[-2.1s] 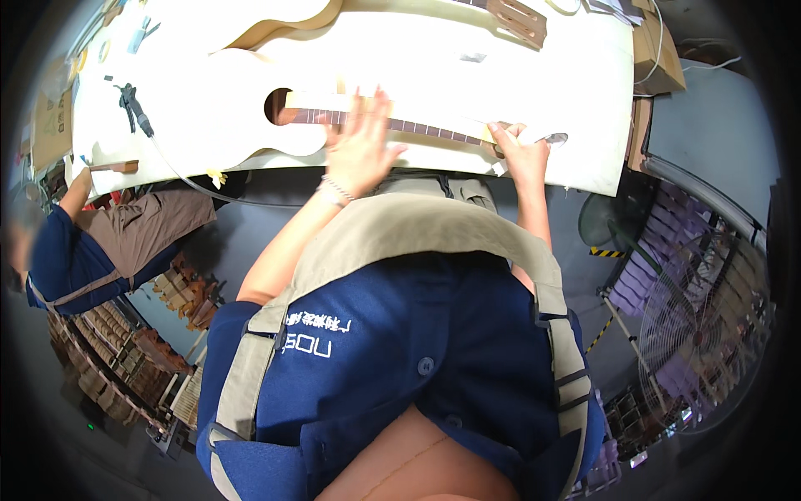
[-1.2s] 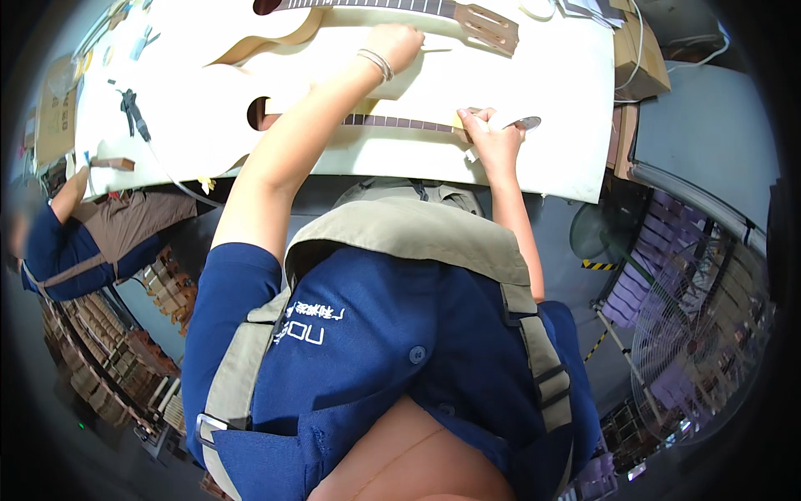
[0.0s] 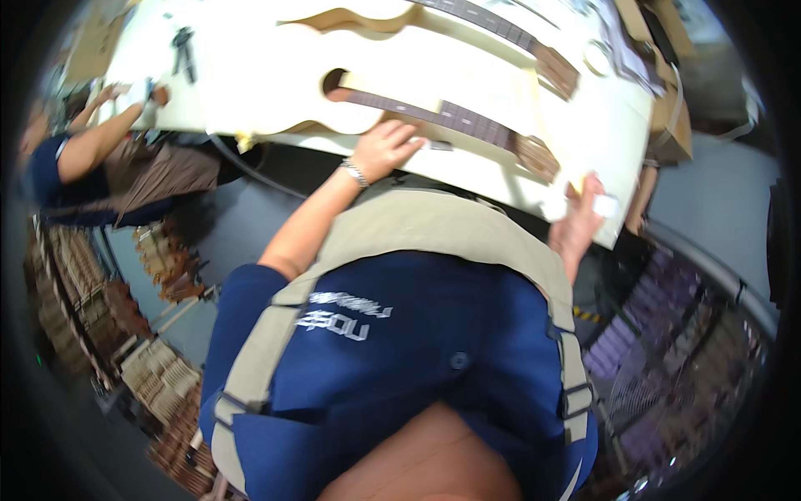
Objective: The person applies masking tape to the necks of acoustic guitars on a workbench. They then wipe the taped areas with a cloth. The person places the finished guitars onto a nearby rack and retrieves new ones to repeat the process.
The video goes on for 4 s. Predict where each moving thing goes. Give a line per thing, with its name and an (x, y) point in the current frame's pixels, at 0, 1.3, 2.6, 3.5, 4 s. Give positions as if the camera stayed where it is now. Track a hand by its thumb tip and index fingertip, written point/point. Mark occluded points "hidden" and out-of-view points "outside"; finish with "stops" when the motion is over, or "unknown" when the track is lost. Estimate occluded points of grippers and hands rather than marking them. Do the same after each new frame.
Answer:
nearly empty tape roll with white core: (598, 203) (529, 160) (659, 212) hidden hidden
left hand: (410, 150)/(424, 143) (439, 115)/(453, 97) (615, 173)/(624, 155) (587, 151)/(590, 143) (590, 136)/(591, 125)
right hand: (591, 176)/(585, 177) (479, 133)/(484, 128) (647, 207)/(653, 210) (581, 169)/(577, 168) (614, 186)/(618, 187)

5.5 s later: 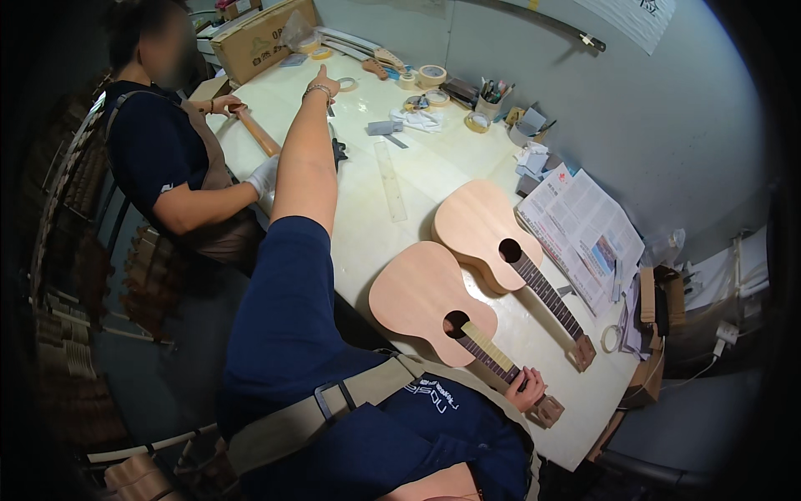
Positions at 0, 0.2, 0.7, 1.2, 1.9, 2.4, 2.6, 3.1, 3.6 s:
clear plastic bag: (298, 31) (298, 31) (298, 31) (298, 31) (392, 86) (408, 129) (395, 141) (426, 143) (538, 302)
yellow masking tape roll: hidden hidden hidden hidden (403, 145) (408, 171) (406, 174) (456, 170) (532, 330)
yellow masking tape roll: hidden hidden hidden hidden (401, 134) (406, 161) (400, 164) (443, 160) (522, 319)
left hand: (334, 86)/(321, 65) (331, 84)/(319, 64) (343, 112)/(335, 93) (341, 118)/(324, 104) (390, 97)/(348, 87) (417, 150)/(399, 131) (400, 183)/(391, 155) (429, 171)/(435, 167) (511, 320)/(523, 326)
right hand: (523, 374)/(525, 370) (520, 373)/(522, 368) (519, 373)/(520, 368) (519, 373)/(520, 368) (518, 377)/(519, 371) (518, 380)/(519, 374) (518, 378)/(518, 374) (510, 309)/(513, 301) (522, 337)/(544, 328)

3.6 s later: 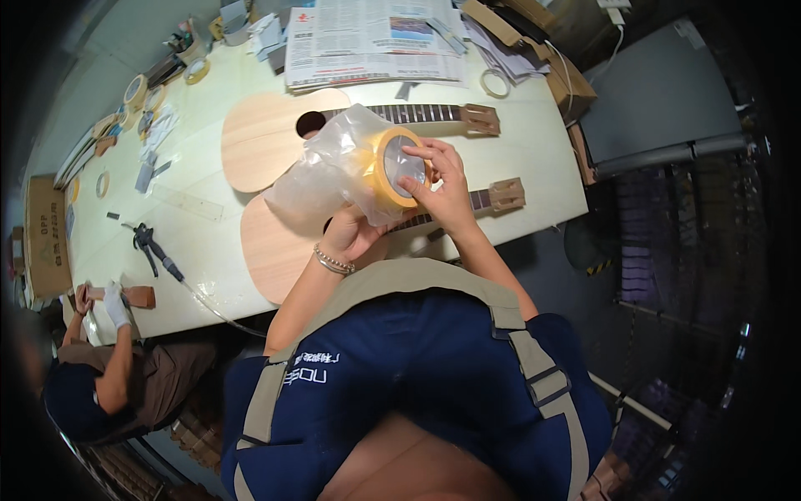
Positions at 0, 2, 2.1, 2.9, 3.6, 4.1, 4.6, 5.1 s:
clear plastic bag: (335, 173) (578, 171) (589, 181) (551, 146) hidden hidden hidden hidden
yellow masking tape roll: (400, 167) (469, 150) (469, 150) (469, 150) (469, 150) (469, 150) (468, 148) (516, 148)
yellow masking tape roll: (379, 169) (472, 155) (472, 155) (472, 155) (472, 155) (472, 155) (459, 160) (490, 156)
left hand: (368, 185)/(392, 170) (520, 196)/(525, 190) (541, 198)/(551, 190) (520, 164)/(516, 156) (507, 152)/(506, 151) (475, 155)/(473, 150) (437, 197)/(428, 186) (518, 189)/(490, 120)
right hand: (399, 182)/(410, 153) (522, 196)/(530, 163) (528, 198)/(534, 171) (521, 173)/(523, 163) (499, 176)/(501, 175) (574, 140)/(572, 144) (470, 176)/(465, 164) (516, 175)/(493, 155)

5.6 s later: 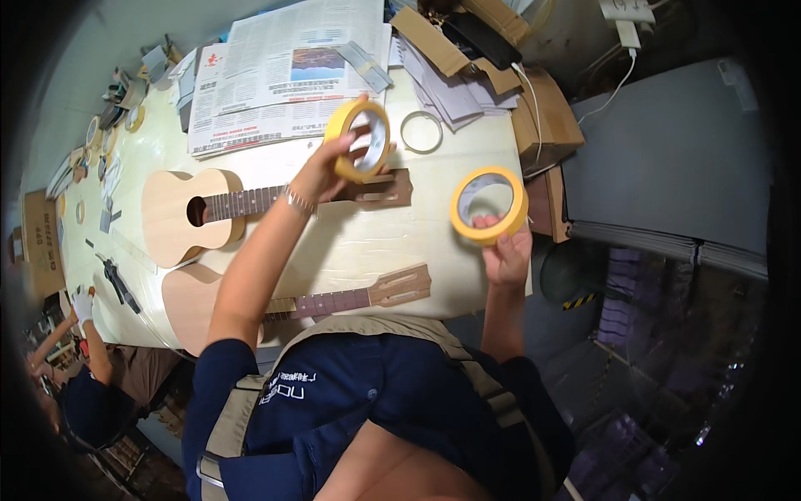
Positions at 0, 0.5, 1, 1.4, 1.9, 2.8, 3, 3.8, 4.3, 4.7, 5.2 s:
yellow masking tape roll: (488, 204) (441, 182) (389, 225) (325, 279) (347, 310) (361, 321) (359, 334) (385, 332) (372, 341) (396, 292) (376, 323)
yellow masking tape roll: (358, 139) (396, 87) (398, 97) stops
left hand: (350, 136)/(369, 113) (390, 75)/(379, 63) (359, 253)/(370, 226) (277, 286)/(301, 271) (303, 301)/(323, 295) (350, 352)/(333, 329) (338, 351)/(318, 324) (336, 353)/(330, 338) (327, 351)/(327, 342) (331, 350)/(323, 342) (342, 339)/(329, 335)
right hand: (495, 235)/(494, 210) (425, 208)/(430, 190) (402, 242)/(390, 227) (395, 284)/(356, 259) (354, 343)/(351, 303) (363, 331)/(364, 322) (374, 342)/(417, 299) (402, 372)/(403, 345) (400, 368)/(399, 344) (421, 329)/(413, 310) (411, 342)/(402, 324)

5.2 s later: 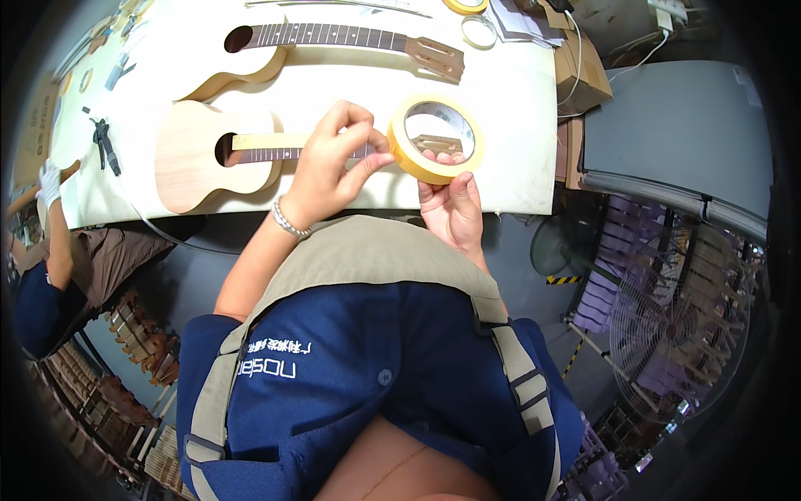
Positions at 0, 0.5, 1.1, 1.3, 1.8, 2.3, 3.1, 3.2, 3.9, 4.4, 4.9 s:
small flat metal blade: hidden hidden (338, 176) (338, 176) (338, 176) (358, 161) (390, 138) (390, 136) (381, 153) stops
yellow masking tape roll: (437, 138) (426, 166) (504, 170) (505, 168) (504, 168) (492, 170) (484, 143) (483, 142) (473, 134) (463, 134) (481, 127)
left hand: (385, 159)/(373, 148) (381, 172)/(377, 171) (298, 142)/(286, 144) (298, 141)/(286, 143) (294, 144)/(277, 126) (381, 189)/(371, 145) (394, 143)/(382, 118) (394, 141)/(383, 117) (374, 170)/(372, 139) (322, 148)/(316, 150) (239, 144)/(233, 145)
right hand: (464, 178)/(455, 161) (458, 183)/(457, 149) (462, 156)/(517, 132) (465, 154)/(525, 139) (466, 150)/(529, 143) (455, 147)/(500, 139) (448, 119)/(452, 122) (448, 120)/(452, 122) (464, 134)/(479, 102) (494, 137)/(487, 102) (435, 118)/(493, 85)

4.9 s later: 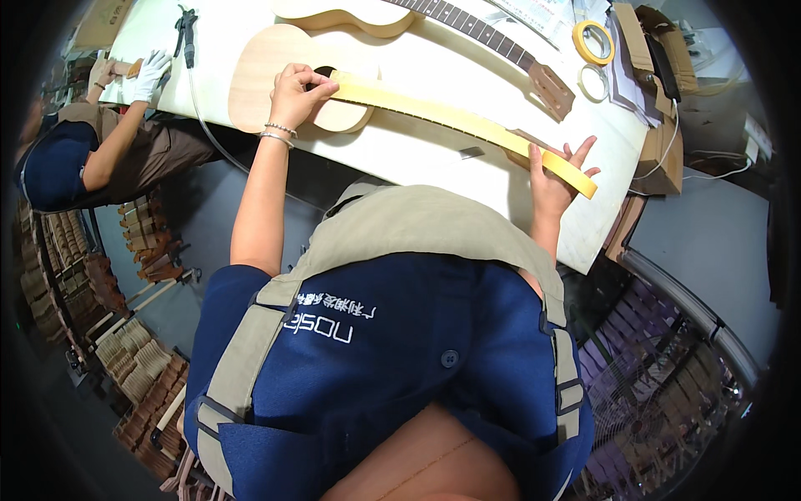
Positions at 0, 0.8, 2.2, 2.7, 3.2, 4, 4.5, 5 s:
small flat metal blade: (469, 154) (469, 154) (480, 140) (479, 153) (477, 166) (477, 166) (477, 166) hidden
yellow masking tape roll: (567, 173) (559, 170) (540, 171) (589, 162) (588, 157) (552, 100) (602, 136) (602, 135)
left hand: (332, 86)/(324, 84) (367, 129)/(349, 82) (484, 144)/(483, 119) (501, 176)/(524, 152) (322, 78)/(295, 49) (489, 61)/(486, 61) outside outside
right hand: (530, 145)/(592, 140) (523, 145)/(584, 143) (506, 162)/(514, 147) (553, 149)/(566, 135) (572, 144)/(582, 149) (586, 126)/(592, 105) (568, 108)/(619, 105) (576, 108)/(624, 122)

